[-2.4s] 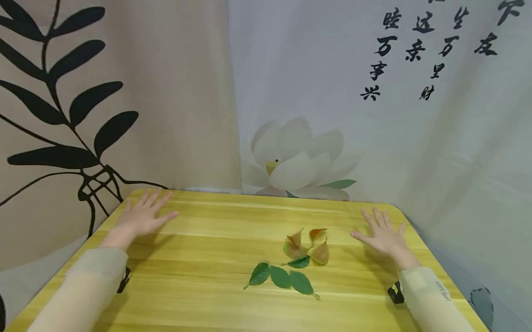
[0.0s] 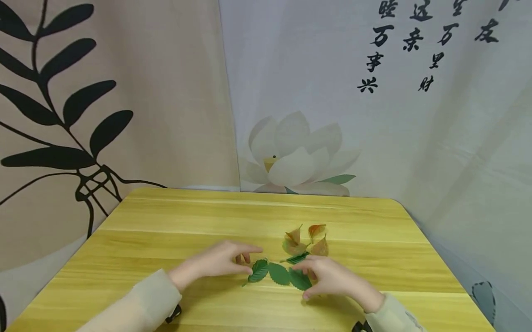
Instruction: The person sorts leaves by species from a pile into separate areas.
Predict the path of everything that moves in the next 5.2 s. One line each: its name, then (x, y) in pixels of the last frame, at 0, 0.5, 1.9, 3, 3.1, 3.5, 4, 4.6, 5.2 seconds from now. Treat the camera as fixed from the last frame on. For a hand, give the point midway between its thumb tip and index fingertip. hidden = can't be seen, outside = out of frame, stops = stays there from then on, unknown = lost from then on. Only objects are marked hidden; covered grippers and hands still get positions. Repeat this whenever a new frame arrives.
broad green leaf: (258, 271) (259, 271) (259, 276) (248, 264) (243, 255) (216, 228) (181, 210) (166, 218) (167, 225)
left hand: (253, 261) (258, 265) (258, 274) (248, 260) (244, 252) (215, 225) (180, 205) (165, 213) (165, 221)
right hand: (291, 283) (295, 284) (300, 274) (300, 270) stops

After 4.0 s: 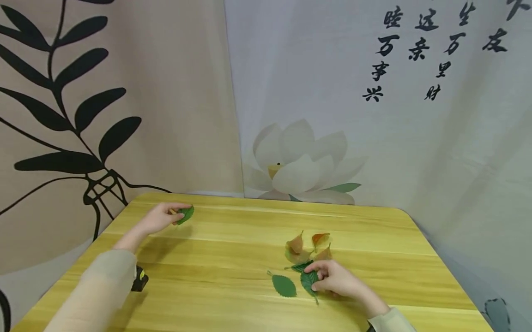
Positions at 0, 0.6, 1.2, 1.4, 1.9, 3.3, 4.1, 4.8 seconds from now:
broad green leaf: (185, 215) (170, 222) (171, 228) stops
dark green veined leaf: (309, 281) (309, 282) (309, 280) (309, 280) (307, 279) (237, 232) (202, 220) (192, 230)
left hand: (184, 210) (169, 218) (169, 226) stops
right hand: (302, 278) (303, 278) (302, 277) (302, 277) (302, 276) (232, 230) (196, 219) (188, 229)

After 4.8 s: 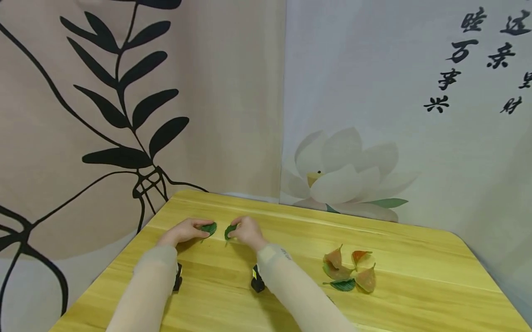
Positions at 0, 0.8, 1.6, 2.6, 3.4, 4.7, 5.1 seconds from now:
curled green leaf: (343, 285) (343, 285) hidden (348, 288) (347, 292) (349, 291) (352, 295)
left hand: (208, 228) (207, 228) (204, 212) (317, 289) (328, 320) (326, 308) (325, 299)
right hand: (225, 230) (221, 232) (276, 232) (347, 284) (343, 284) (342, 287) (340, 288)

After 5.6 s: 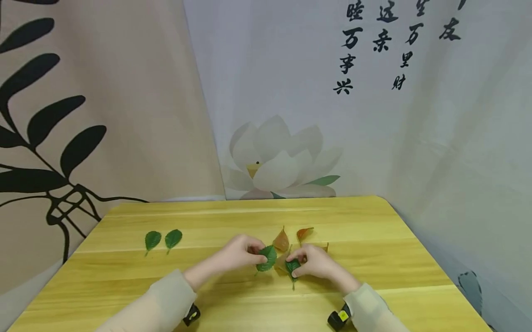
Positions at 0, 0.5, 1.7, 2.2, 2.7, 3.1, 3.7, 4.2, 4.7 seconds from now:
oval green leaf: (267, 258) (243, 235) (194, 234) (194, 235) (195, 235) (195, 235) (195, 229) stops
curled green leaf: (293, 268) (292, 269) (292, 268) (293, 268) (293, 256) (276, 226) (243, 217) (221, 221) (210, 226)
left hand: (263, 260) (239, 228) (191, 230) (192, 233) (192, 234) (193, 234) (191, 228) stops
right hand: (284, 268) (283, 269) (283, 269) (284, 268) (284, 253) (267, 226) (236, 216) (214, 220) (204, 225)

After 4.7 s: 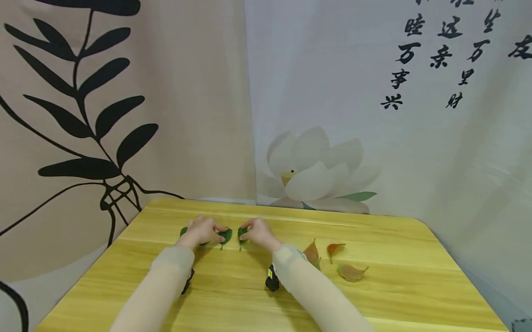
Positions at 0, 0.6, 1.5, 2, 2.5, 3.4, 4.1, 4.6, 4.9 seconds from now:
red-orange pointed leaf: (311, 253) (311, 253) (311, 253) (311, 253) (313, 254) (312, 251) (317, 242) (311, 225) (300, 215)
left hand: (222, 235) (222, 235) (246, 224) (294, 240) (310, 254) (314, 254) (312, 244) (303, 222) (297, 212)
right hand: (236, 233) (235, 235) (270, 218) (331, 246) (345, 269) (353, 265) stops

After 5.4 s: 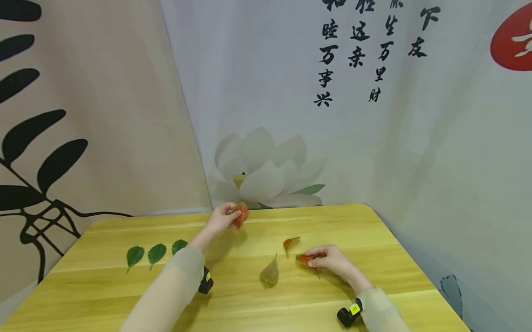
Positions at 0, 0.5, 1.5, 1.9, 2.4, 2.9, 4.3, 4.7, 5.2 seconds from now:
red-orange pointed leaf: (239, 215) (236, 220) (238, 228) (238, 224) stops
red and yellow-green leaf: (307, 261) (307, 262) (307, 261) (302, 257) (307, 252) (292, 216) (254, 222) stops
left hand: (237, 211) (230, 211) (234, 223) stops
right hand: (301, 258) (302, 259) (301, 257) (298, 253) (301, 246) (288, 212) (251, 220) stops

